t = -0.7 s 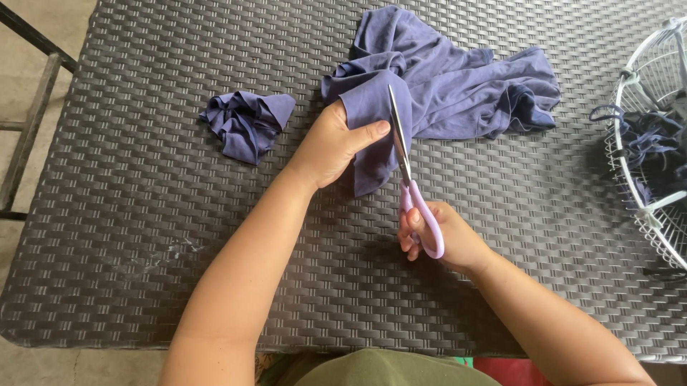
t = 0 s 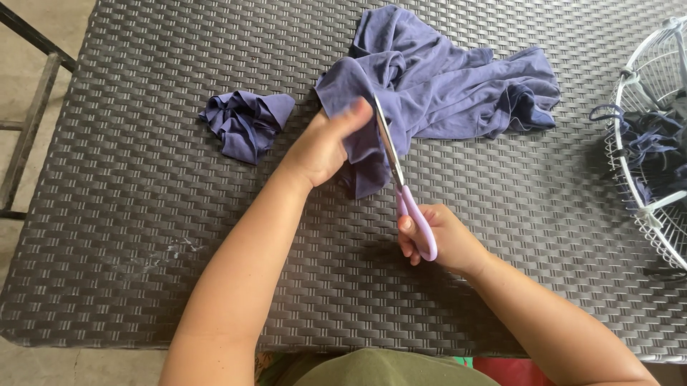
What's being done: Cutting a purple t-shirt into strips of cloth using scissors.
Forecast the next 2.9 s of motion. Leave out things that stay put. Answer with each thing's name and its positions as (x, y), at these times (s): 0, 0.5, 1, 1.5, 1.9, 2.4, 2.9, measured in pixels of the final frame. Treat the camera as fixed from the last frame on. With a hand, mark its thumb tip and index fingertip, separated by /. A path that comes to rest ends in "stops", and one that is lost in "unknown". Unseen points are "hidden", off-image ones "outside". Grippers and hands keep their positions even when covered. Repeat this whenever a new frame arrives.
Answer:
scissors with lilac handles: (400, 188) (402, 185) (398, 187) (403, 184) (406, 178) (398, 188) (384, 205)
purple t-shirt: (429, 91) (429, 91) (428, 91) (430, 91) (433, 90) (435, 92) (409, 98)
left hand: (366, 111)/(385, 101) (345, 93)/(363, 72) (362, 110)/(364, 70) (382, 126)/(377, 89) (392, 145)/(388, 104) (353, 115)/(357, 83) (323, 88)/(345, 72)
right hand: (401, 217)/(406, 238) (400, 217)/(404, 238) (399, 216)/(403, 239) (402, 215)/(402, 233) (406, 209)/(405, 230) (396, 222)/(399, 236) (384, 247)/(390, 254)

